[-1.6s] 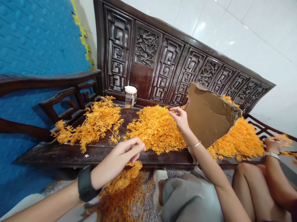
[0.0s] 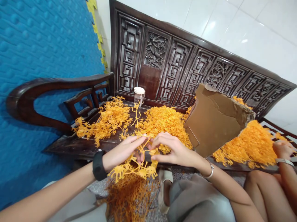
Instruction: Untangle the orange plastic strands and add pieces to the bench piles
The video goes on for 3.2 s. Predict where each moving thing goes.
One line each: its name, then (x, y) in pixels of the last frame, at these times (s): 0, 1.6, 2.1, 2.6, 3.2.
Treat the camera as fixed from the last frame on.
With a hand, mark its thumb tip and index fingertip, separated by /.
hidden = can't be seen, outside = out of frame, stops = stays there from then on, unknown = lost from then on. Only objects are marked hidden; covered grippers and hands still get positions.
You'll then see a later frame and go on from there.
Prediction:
orange plastic branched strand: (137, 162) (128, 167) (138, 164) (140, 162) (138, 159)
left hand: (151, 138)/(152, 146) (139, 156)/(129, 164) (150, 150)/(138, 160) (150, 148)/(140, 158) (148, 146)/(140, 155)
right hand: (153, 161)/(152, 153) (176, 112)/(177, 111) (173, 112)/(175, 111) (174, 113)/(174, 112) (175, 114)/(174, 113)

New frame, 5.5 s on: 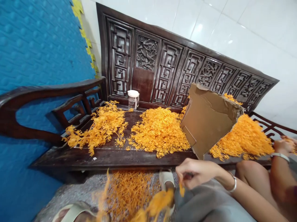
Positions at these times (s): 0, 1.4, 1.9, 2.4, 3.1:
orange plastic branched strand: hidden hidden hidden (170, 210) (111, 192)
small orange plastic sprig: (181, 188) (174, 106) (169, 107) hidden hidden
right hand: (186, 182)/(186, 183) (174, 104)/(174, 104) (169, 106)/(169, 106) (170, 107)/(168, 107) (168, 156)/(170, 163)

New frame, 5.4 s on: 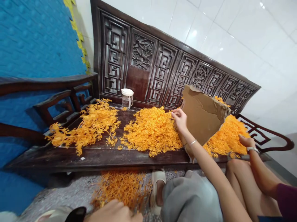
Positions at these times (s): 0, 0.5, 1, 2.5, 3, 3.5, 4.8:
orange plastic branched strand: hidden hidden (146, 210) outside (125, 219) (122, 216) (131, 212)
small orange plastic sprig: hidden hidden hidden hidden (177, 131) (166, 114) hidden
right hand: (172, 113)/(173, 111) (169, 109)/(170, 109) (168, 111)/(168, 111) (147, 201)/(152, 195) (179, 138)/(181, 140) (166, 116)/(167, 115) (164, 127)/(166, 131)

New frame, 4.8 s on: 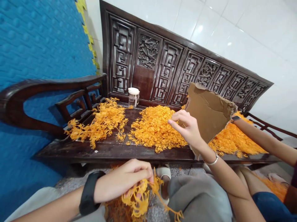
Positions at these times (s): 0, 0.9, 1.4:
orange plastic branched strand: (143, 194) (149, 185) (154, 182)
left hand: (155, 170)/(153, 185) (157, 159)/(163, 178) (159, 183)/(144, 191)
right hand: (171, 122)/(173, 126) (160, 199)/(153, 174) (167, 177)/(157, 171)

